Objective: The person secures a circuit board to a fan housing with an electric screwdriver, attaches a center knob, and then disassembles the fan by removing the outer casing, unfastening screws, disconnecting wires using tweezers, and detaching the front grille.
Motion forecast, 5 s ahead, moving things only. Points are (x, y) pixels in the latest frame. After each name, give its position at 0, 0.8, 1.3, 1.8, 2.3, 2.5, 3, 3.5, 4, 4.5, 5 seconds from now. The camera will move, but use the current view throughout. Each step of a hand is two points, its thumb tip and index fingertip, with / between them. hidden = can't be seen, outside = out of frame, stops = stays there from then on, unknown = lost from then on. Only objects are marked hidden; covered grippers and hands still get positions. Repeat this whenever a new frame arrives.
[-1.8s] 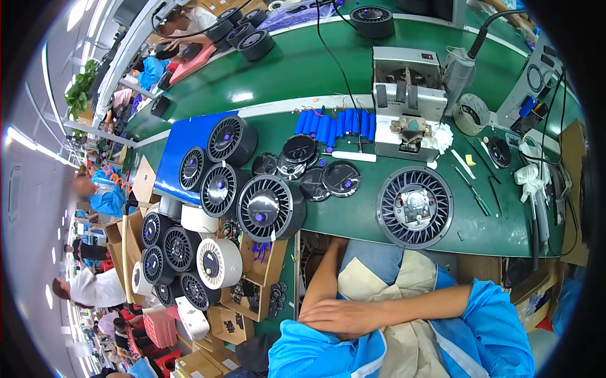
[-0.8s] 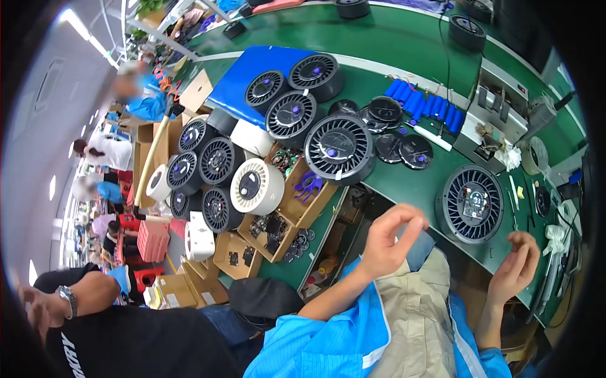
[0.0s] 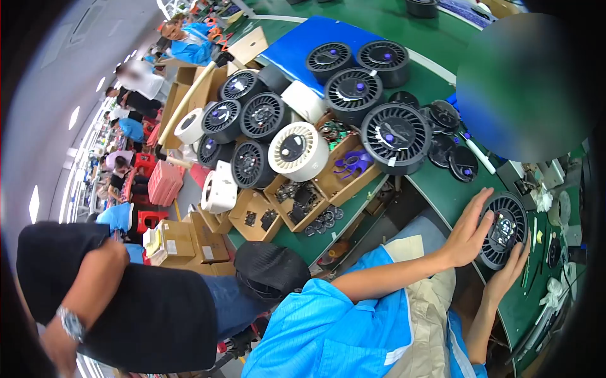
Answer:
left hand: (489, 215)/(488, 188) (489, 221)/(489, 191) (491, 243)/(500, 215) (491, 242)/(500, 215) (492, 261)/(500, 223) (487, 274)/(506, 224) (481, 270)/(508, 228) (494, 236)/(500, 225) (490, 236)/(498, 225) (493, 250)/(492, 194) (492, 256)/(493, 196)
right hand: (519, 243)/(525, 226) (517, 242)/(525, 223) (510, 244)/(519, 223) (504, 246)/(514, 225) (505, 247)/(513, 225) (506, 246)/(513, 224) (504, 246)/(513, 224) (502, 247)/(514, 224) (506, 237)/(524, 220) (504, 247)/(529, 227) (500, 252)/(531, 235)

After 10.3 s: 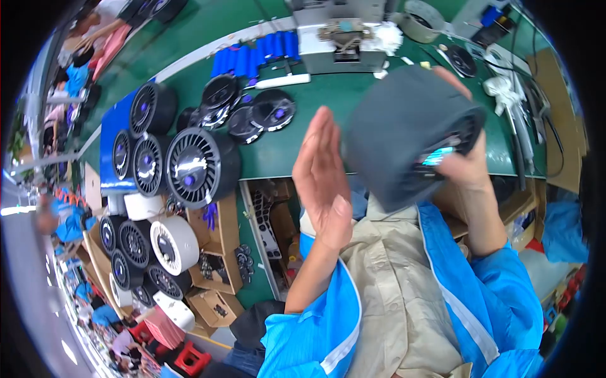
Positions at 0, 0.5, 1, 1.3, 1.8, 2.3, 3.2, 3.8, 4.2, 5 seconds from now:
black round fan housing with circuit board: (413, 137) (412, 123) (376, 146) (375, 145) (374, 145) (373, 146) (372, 146) (371, 142) (369, 139) (364, 128)
left hand: (355, 187)/(301, 128) (342, 181)/(302, 125) (342, 170)/(308, 122) (358, 167)/(306, 122) (339, 153)/(305, 114) (338, 151)/(313, 118) (367, 156)/(311, 116) unknown
right hand: (440, 158)/(435, 73) (429, 140)/(439, 72) (384, 158)/(394, 86) (384, 153)/(389, 84) (381, 152)/(384, 87) (379, 156)/(383, 88) (379, 152)/(381, 91) (379, 148)/(380, 90) (377, 144)/(379, 89) (369, 127)/(371, 85)

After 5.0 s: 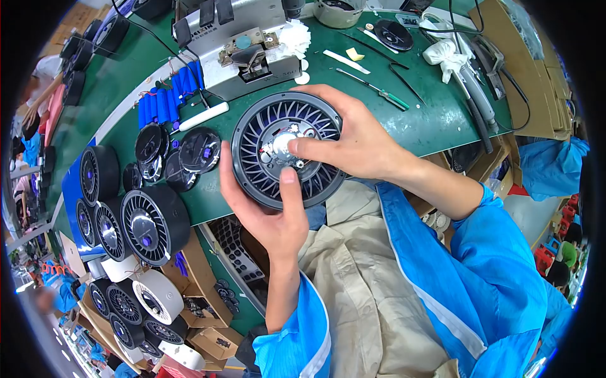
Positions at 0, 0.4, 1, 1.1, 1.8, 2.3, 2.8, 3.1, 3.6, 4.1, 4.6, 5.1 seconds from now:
gray electric screwdriver: (293, 7) (293, 7) (293, 7) (293, 7) outside outside outside outside (214, 28) (242, 30) (281, 36) (263, 34)
left hand: (288, 170)/(225, 149) (337, 199)/(279, 148) (339, 198)/(280, 148) (337, 198)/(281, 149) (327, 195)/(285, 149) (330, 197)/(282, 149) (329, 194)/(277, 150) unknown
right hand: (292, 149)/(287, 99) (294, 148)/(288, 96) (296, 144)/(287, 96) (296, 142)/(286, 97) outside unknown

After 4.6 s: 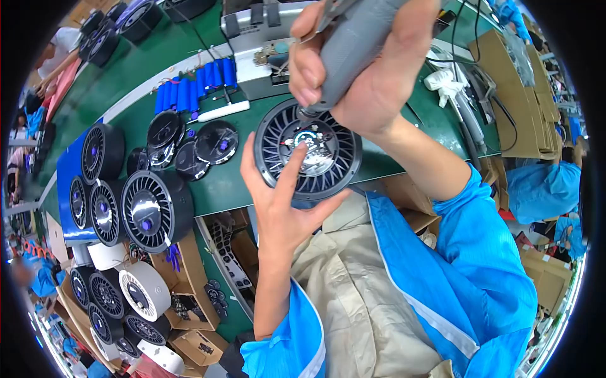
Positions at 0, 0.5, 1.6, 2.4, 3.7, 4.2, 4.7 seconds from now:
gray electric screwdriver: (355, 45) (341, 41) (296, 42) (292, 9) hidden (416, 84) (411, 59)
right hand: outside/(280, 36) (414, 0)/(268, 44) (314, 68)/(240, 92) (321, 3)/(253, 16) unknown

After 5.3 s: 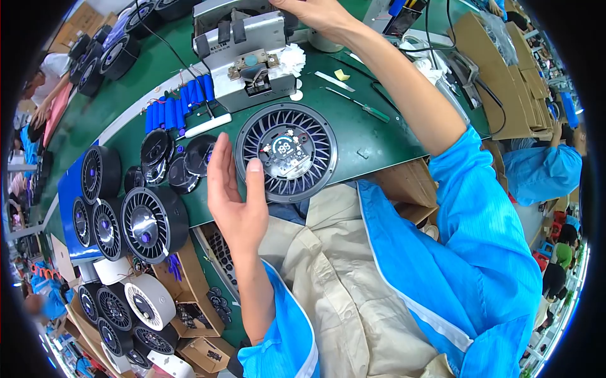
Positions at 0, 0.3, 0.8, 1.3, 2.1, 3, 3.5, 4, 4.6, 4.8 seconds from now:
black round fan housing with circuit board: (286, 152) (287, 151) (286, 161) (289, 161) (290, 164) (293, 145) stops
glossy black round cover: (200, 155) (200, 155) (200, 155) (200, 155) (200, 155) (200, 155) (200, 155) (203, 151) (203, 157) (188, 163)
small purple knob: (206, 159) (206, 159) (206, 159) (206, 159) (206, 159) (206, 159) (213, 153) (235, 135) stops
left hand: (261, 163)/(226, 136) (262, 153)/(229, 130) (280, 163)/(231, 138) (286, 173)/(220, 141) (300, 186)/(220, 143) (267, 144)/(242, 127) (215, 157)/(209, 152) (217, 142)/(204, 133) (197, 159)/(179, 146) (183, 173)/(163, 160)
right hand: outside (313, 80)/(314, 47) (327, 211)/(308, 104) (330, 215)/(318, 105) unknown

